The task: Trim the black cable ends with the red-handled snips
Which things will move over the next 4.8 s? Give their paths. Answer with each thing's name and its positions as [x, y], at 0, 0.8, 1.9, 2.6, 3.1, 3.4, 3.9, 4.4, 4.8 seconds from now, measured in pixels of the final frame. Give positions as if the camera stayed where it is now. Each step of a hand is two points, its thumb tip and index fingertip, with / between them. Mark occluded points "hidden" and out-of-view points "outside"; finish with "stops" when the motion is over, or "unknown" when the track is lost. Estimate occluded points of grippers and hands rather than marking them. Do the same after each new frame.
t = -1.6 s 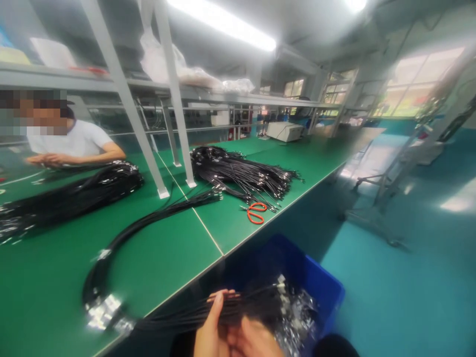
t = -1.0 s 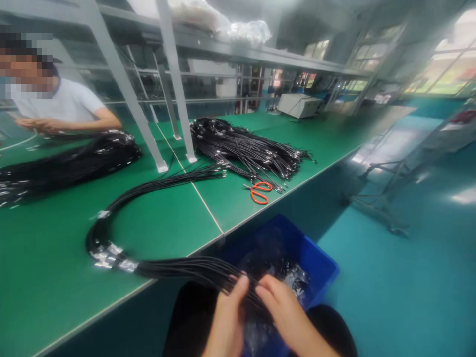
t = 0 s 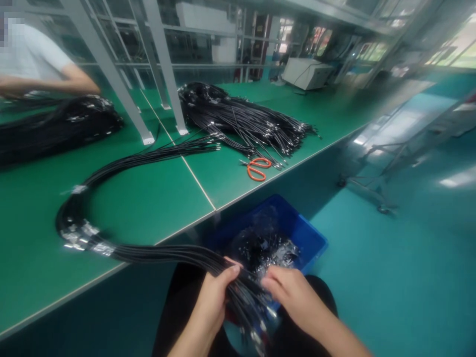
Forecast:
curved bundle of black cables with white labels: [86, 238] [83, 241] [93, 243] [73, 245] [87, 245] [80, 252] [99, 237] [108, 244] [101, 241]
left hand: [241, 266]/[239, 266] [236, 255]/[233, 254] [222, 247]/[222, 244] [217, 243]/[217, 242] [218, 243]/[218, 243] [214, 235]/[217, 235] [207, 228]/[217, 230] [214, 227]/[215, 226] [215, 232]/[217, 228]
right hand: [264, 279]/[278, 294] [258, 284]/[262, 304] [253, 301]/[266, 330] [256, 322]/[269, 347] [244, 318]/[253, 332] [266, 312]/[268, 336] [250, 304]/[252, 323] [231, 290]/[227, 311] [242, 300]/[246, 320]

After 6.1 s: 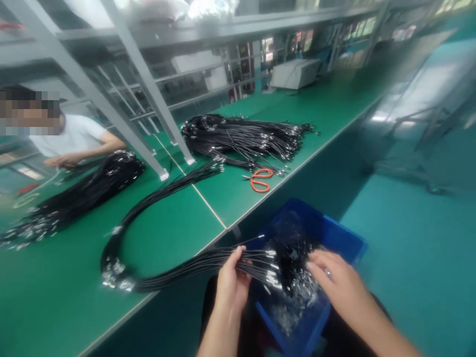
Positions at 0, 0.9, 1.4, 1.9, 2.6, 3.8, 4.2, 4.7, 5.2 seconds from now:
curved bundle of black cables with white labels: [120, 278] [89, 293] [66, 333] [116, 298] [91, 282] [104, 250] stops
red-handled snips: [260, 179] [260, 179] [260, 179] [260, 179] [257, 181] [334, 269] [339, 276] [351, 281] [335, 286]
single black cable: hidden hidden hidden hidden hidden [235, 268] [232, 273] [236, 281] [232, 277]
left hand: [241, 247]/[242, 245] [188, 289]/[179, 272] [216, 241]/[212, 229] [219, 211]/[216, 210] [237, 223]/[243, 222] [285, 250]/[298, 252] [296, 255]/[298, 262] [300, 274]/[307, 281] [296, 276]/[294, 280]

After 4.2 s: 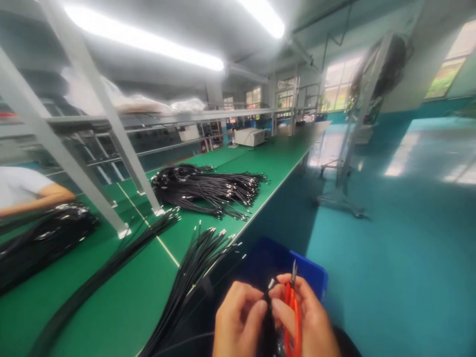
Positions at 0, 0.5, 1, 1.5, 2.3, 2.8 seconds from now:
red-handled snips: [292, 307] [296, 305] [288, 314] [284, 315] [281, 310] [283, 307]
left hand: [262, 297]/[266, 304] [268, 318]/[275, 325] [261, 318]/[264, 327] [260, 308]/[263, 321] [259, 294]/[256, 302] [258, 317]/[263, 326]
right hand: [270, 293]/[279, 280] [273, 292]/[284, 283] [271, 303]/[271, 295] [268, 305]/[268, 295] [267, 298]/[268, 288] [266, 292]/[268, 284]

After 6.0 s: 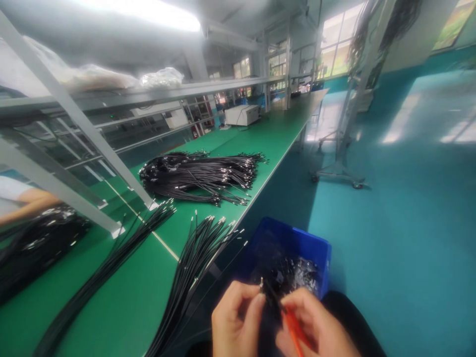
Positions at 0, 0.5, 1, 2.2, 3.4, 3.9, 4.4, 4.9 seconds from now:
red-handled snips: hidden [286, 303] [304, 307] [306, 298] [291, 307] [295, 307] [297, 306] [292, 307]
single black cable: [201, 334] [202, 338] [191, 347] [202, 335] [200, 332] [198, 335] [198, 331] [194, 339]
left hand: [262, 291]/[267, 300] [267, 298]/[268, 313] [255, 294]/[258, 304] [279, 302]/[269, 302] [268, 299]/[271, 313] [268, 294]/[263, 302] [270, 303]/[267, 312] [261, 306]/[257, 316]

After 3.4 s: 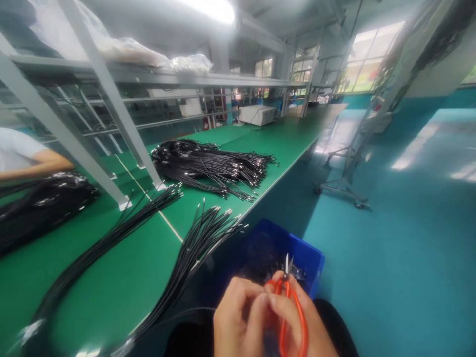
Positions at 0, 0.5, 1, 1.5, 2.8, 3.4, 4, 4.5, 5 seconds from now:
red-handled snips: [289, 302] [292, 303] [295, 302] [291, 302] hidden [277, 318] [274, 319] [297, 306] [296, 304]
single black cable: [199, 309] [198, 311] [198, 308] [194, 314] [191, 317] [193, 315] [193, 314] [200, 303] [200, 305]
left hand: [267, 291]/[267, 305] [269, 286]/[262, 293] [268, 295]/[264, 303] [261, 295]/[254, 305] [256, 288]/[253, 290] [256, 284]/[254, 284] [257, 285]/[257, 290] [260, 285]/[267, 290] [262, 288]/[266, 300]
right hand: [268, 289]/[276, 284] [272, 286]/[275, 279] [275, 279]/[275, 276] [267, 280]/[274, 272] unknown

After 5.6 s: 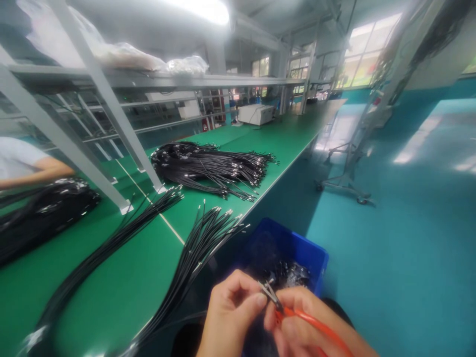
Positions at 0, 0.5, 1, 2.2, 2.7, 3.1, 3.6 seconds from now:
curved bundle of black cables with white labels: [36, 340] [36, 340] outside [1, 348] stops
red-handled snips: [294, 317] [302, 328] [303, 301] [315, 299] [294, 286] [294, 288] [295, 291]
single black cable: [195, 314] [200, 313] [227, 298] hidden hidden hidden hidden
left hand: [267, 293]/[262, 298] [272, 307]/[273, 312] [200, 265]/[205, 268] [273, 291]/[275, 307] unknown
right hand: [278, 331]/[268, 322] [279, 349]/[279, 326] [276, 297]/[279, 290] [291, 280]/[291, 268] [274, 280]/[276, 272] unknown

